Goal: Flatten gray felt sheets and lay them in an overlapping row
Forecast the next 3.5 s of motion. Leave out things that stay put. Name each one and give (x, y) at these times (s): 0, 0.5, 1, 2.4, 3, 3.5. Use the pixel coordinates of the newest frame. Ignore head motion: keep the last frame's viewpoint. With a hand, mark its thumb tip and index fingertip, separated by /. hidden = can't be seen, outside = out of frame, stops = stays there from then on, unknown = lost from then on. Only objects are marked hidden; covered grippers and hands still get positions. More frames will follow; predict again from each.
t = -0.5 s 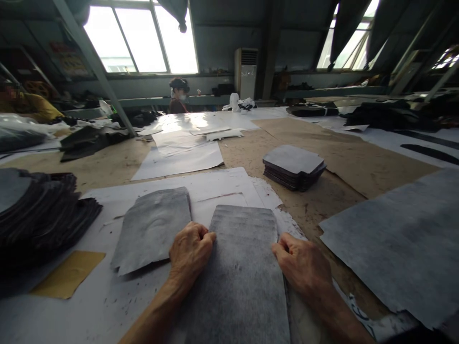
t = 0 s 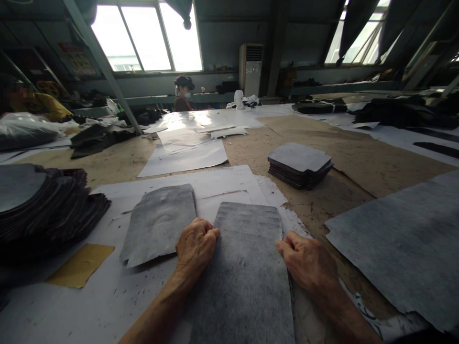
left hand: (213, 228)/(214, 238) (215, 228)/(211, 230) (262, 274)/(260, 234) (264, 274)/(259, 234) (263, 272)/(249, 225) (241, 237)/(225, 205)
right hand: (283, 241)/(288, 257) (284, 241)/(283, 252) (271, 234)/(278, 218) (268, 221)/(269, 221) (270, 233)/(269, 229) (269, 250)/(263, 236)

